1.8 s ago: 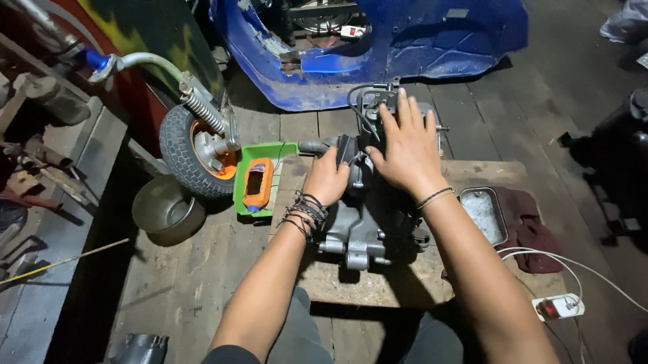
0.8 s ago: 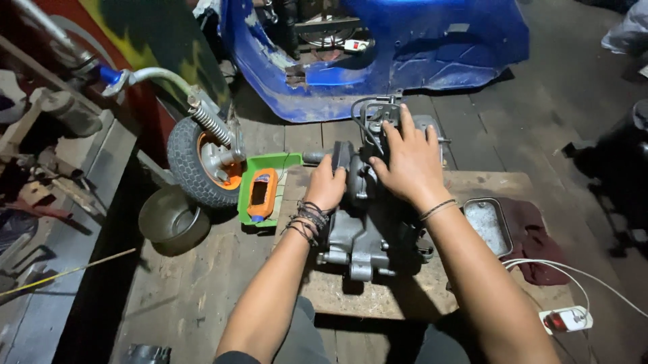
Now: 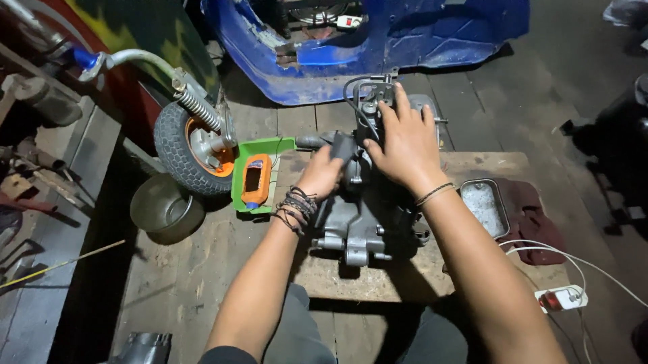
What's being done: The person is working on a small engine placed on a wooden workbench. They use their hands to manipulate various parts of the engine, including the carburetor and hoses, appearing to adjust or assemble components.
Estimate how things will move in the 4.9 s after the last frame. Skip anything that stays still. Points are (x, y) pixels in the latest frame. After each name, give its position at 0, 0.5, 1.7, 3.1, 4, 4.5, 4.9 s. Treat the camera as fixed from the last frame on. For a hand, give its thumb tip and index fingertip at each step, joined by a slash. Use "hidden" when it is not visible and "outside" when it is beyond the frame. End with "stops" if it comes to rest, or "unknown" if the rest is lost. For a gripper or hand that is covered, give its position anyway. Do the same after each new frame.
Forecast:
folded dark grey sandpaper: (342, 149) (342, 146) (338, 135) (344, 144) (333, 142) (334, 146) (336, 156)
left hand: (344, 163)/(341, 157) (344, 160)/(342, 155) (338, 145)/(330, 135) (346, 157)/(337, 147) (331, 152)/(333, 148) (332, 160)/(327, 149) (329, 164)/(328, 160)

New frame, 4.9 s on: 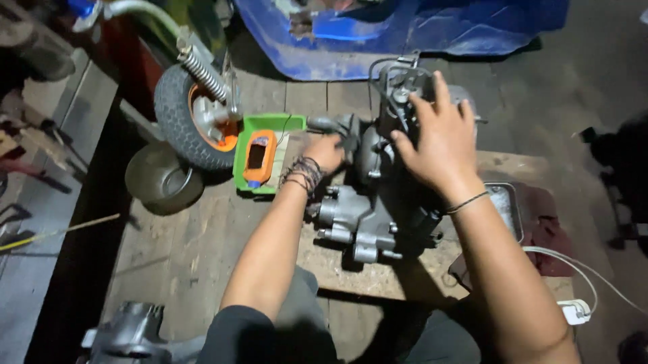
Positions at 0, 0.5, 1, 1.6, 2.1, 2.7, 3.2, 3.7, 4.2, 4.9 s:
folded dark grey sandpaper: (349, 142) (351, 150) (348, 142) (348, 157) (328, 140) (349, 151) (339, 130) (321, 120) (325, 119) (339, 151)
left hand: (342, 150)/(340, 145) (341, 162)/(342, 156) (339, 156)/(337, 149) (348, 162)/(349, 153) (323, 153)/(320, 150) (341, 154)/(342, 159) (331, 146)/(329, 142) (323, 140)/(318, 136) (323, 140)/(321, 137) (324, 150)/(325, 143)

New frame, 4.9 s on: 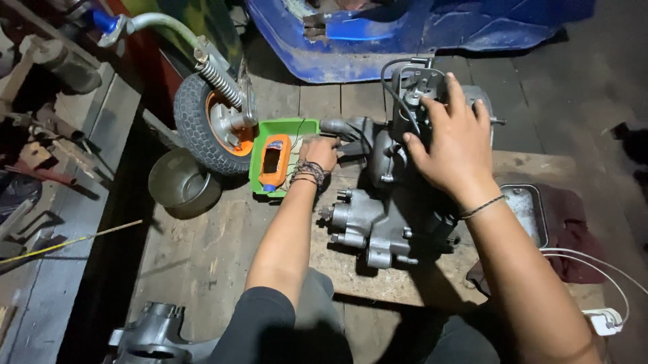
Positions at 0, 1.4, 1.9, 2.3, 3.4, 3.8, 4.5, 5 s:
folded dark grey sandpaper: (349, 150) (334, 144) (326, 142) (310, 139) (346, 148) (348, 145) (331, 130) (342, 134)
left hand: (334, 150)/(335, 142) (316, 146)/(316, 138) (313, 146)/(317, 140) (308, 147)/(308, 144) (342, 158)/(338, 168) (340, 150)/(342, 160) (338, 144)/(342, 148) (351, 147)/(353, 154)

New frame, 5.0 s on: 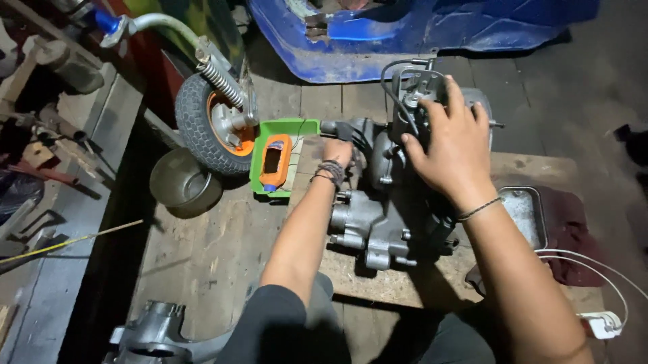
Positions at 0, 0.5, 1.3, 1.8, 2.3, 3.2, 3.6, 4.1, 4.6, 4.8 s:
folded dark grey sandpaper: (343, 133) (322, 127) (346, 138) (349, 143) (349, 141) (342, 142) (323, 130) (354, 145) (337, 158) (357, 149)
left hand: (352, 146)/(354, 153) (332, 146)/(331, 154) (347, 147)/(346, 157) (341, 156)/(340, 158) (351, 149)/(346, 153) (343, 154)/(339, 157) (328, 139)/(324, 144) (351, 161)/(346, 156) (325, 165)/(319, 164) (341, 159)/(339, 164)

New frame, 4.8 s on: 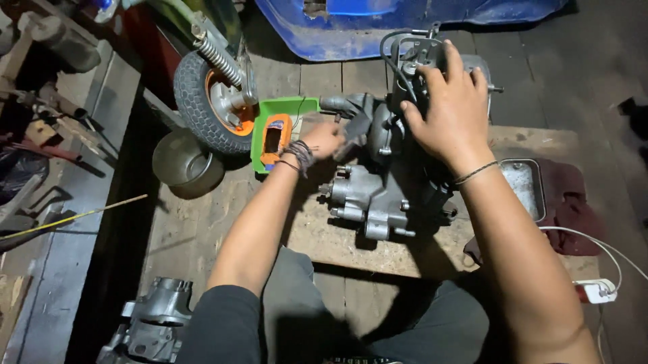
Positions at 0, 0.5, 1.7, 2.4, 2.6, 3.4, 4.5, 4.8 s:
folded dark grey sandpaper: (355, 127) (351, 146) (360, 88) (385, 112) (373, 117) (384, 124) (367, 98) (386, 139)
left hand: (340, 138)/(338, 144) (341, 154)/(336, 153) (346, 112)/(342, 111) (367, 133)/(365, 124) (367, 132)/(364, 125) (371, 124)/(361, 112) (379, 116)/(368, 125) (373, 108)/(373, 123)
right hand: (409, 105)/(425, 67) (412, 104)/(430, 68) (433, 89)/(447, 52) (482, 78)/(485, 60) (460, 84)/(464, 70) (452, 90)/(450, 78) (391, 158)/(387, 120) (399, 193)/(404, 145)

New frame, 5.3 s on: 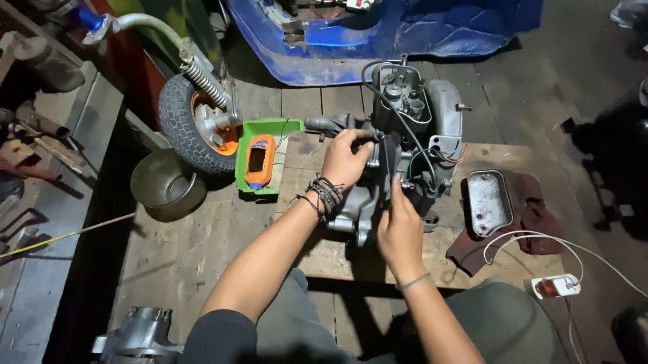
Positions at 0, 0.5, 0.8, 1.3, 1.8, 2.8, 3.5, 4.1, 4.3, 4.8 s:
right hand: (388, 215)/(395, 176) (382, 206)/(389, 169) (389, 217)/(398, 179) (379, 202)/(389, 163) (379, 210)/(383, 173) (375, 200)/(383, 167) (373, 204)/(381, 171) (375, 201)/(381, 165) (379, 198)/(384, 161) (377, 206)/(384, 168)

